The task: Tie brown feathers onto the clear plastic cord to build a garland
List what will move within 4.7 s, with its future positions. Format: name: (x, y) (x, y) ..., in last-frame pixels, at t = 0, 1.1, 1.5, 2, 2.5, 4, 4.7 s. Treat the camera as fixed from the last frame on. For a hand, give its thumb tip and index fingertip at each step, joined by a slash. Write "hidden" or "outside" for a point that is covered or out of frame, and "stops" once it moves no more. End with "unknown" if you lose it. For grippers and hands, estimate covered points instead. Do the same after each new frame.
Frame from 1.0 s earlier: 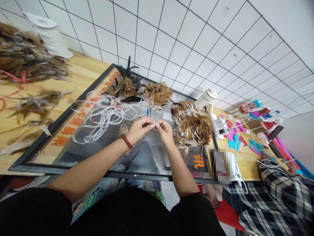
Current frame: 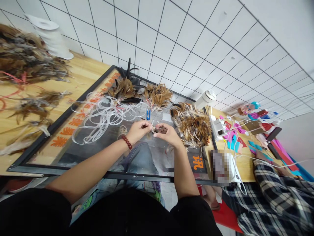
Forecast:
small brown feather tuft: (158, 129) (155, 122) (157, 126) (157, 125) (154, 124) (155, 132) (153, 129)
right hand: (154, 135)/(155, 128) (156, 130)/(151, 128) (155, 129)/(156, 126) (154, 128)/(156, 123) (157, 125)/(153, 123) (155, 126)/(154, 126) (153, 128)/(151, 126)

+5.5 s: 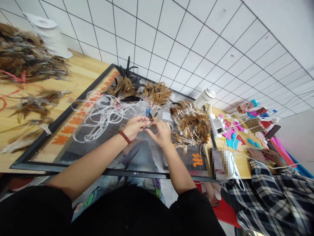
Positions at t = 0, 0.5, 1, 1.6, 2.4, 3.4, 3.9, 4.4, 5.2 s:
small brown feather tuft: (152, 119) (151, 119) (152, 122) (158, 121) (155, 115) (166, 99) (170, 93) hidden hidden
right hand: (149, 130)/(151, 126) (150, 130)/(150, 131) (151, 124)/(151, 118) (159, 121)/(158, 123) (154, 126)/(151, 126) unknown

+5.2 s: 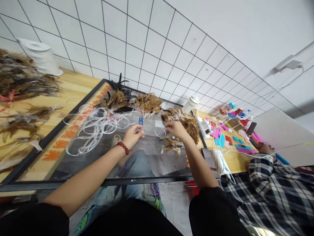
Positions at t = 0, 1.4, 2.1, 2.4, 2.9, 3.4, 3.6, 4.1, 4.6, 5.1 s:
left hand: (145, 132)/(143, 128) (145, 133)/(144, 130) (145, 133)/(145, 130) (145, 133)/(145, 130) (145, 134)/(145, 131) (145, 134)/(145, 131) (145, 134)/(145, 131) (145, 134)/(145, 130) (147, 133)/(145, 129) (148, 135)/(151, 134)
right hand: (166, 129)/(164, 128) (159, 109)/(161, 107) (159, 114)/(159, 116) (157, 116)/(158, 117) (150, 113)/(153, 113) (153, 110)/(153, 109) (153, 113)/(155, 114) (166, 111)/(167, 114) (175, 131)/(173, 130) (167, 130)/(165, 130)

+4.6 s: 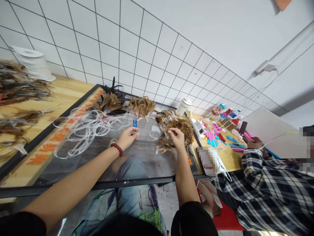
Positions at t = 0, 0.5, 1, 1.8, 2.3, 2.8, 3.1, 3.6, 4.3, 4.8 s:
thin clear plastic cord: (139, 132) (143, 133) (144, 135) (145, 133) (140, 132) (142, 135) (143, 136) (142, 136) (139, 129) (141, 131)
loose brown and cream feathers: (165, 144) (165, 144) (165, 144) (165, 144) (162, 146) (148, 137) (147, 138) stops
left hand: (141, 134)/(139, 131) (142, 136)/(145, 135) (142, 138)/(146, 138) (146, 135)/(145, 137) (141, 130)/(140, 132) (143, 133)/(142, 134) (144, 135)/(142, 136) (145, 134)/(141, 136) (140, 130)/(139, 133) (143, 134)/(141, 128)
right hand: (169, 131)/(168, 131) (161, 131)/(160, 131) (154, 133)/(153, 133) (145, 127)/(146, 128) (160, 142)/(163, 143) (149, 127)/(151, 129) (148, 128)/(150, 129) (148, 128)/(149, 128) (146, 132)/(141, 128) (146, 130)/(144, 132)

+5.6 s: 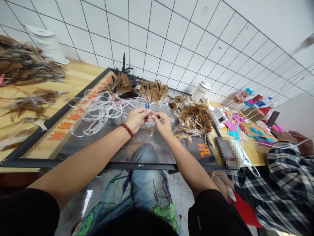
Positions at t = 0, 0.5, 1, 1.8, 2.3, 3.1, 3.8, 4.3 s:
thin clear plastic cord: (152, 113) (143, 106) (146, 112) (143, 108) (145, 109) (152, 113) (148, 110) (151, 112)
left hand: (153, 110)/(151, 112) (141, 99)/(141, 102) (145, 117)/(145, 119) (144, 108)/(147, 110) (146, 106)/(148, 109) (151, 113)/(151, 114) (148, 110)/(150, 111) (153, 113)/(152, 113)
right hand: (153, 116)/(151, 116) (132, 133)/(132, 133) (129, 133)/(132, 133) (146, 121)/(148, 125) (131, 138)/(139, 132) (154, 114)/(153, 113) (150, 129)/(149, 126) (158, 112)/(159, 114)

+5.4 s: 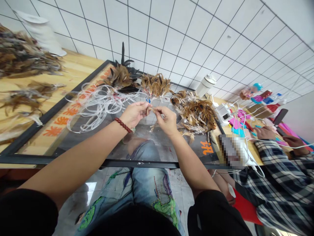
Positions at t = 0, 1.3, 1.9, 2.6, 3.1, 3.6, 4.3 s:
loose brown and cream feathers: (153, 114) (155, 116) (156, 125) (156, 125) (156, 125) (154, 126) (155, 114)
left hand: (150, 104)/(150, 105) (154, 106)/(153, 107) (154, 105)/(151, 107) (156, 109)/(154, 111) (156, 112)/(153, 114) (152, 107)/(151, 108) (158, 110)/(157, 110)
right hand: (157, 112)/(153, 111) (152, 115)/(156, 113) (156, 109)/(158, 110) (155, 109)/(155, 107) (163, 104)/(162, 107) (154, 127)/(154, 127) (152, 113)/(154, 115)

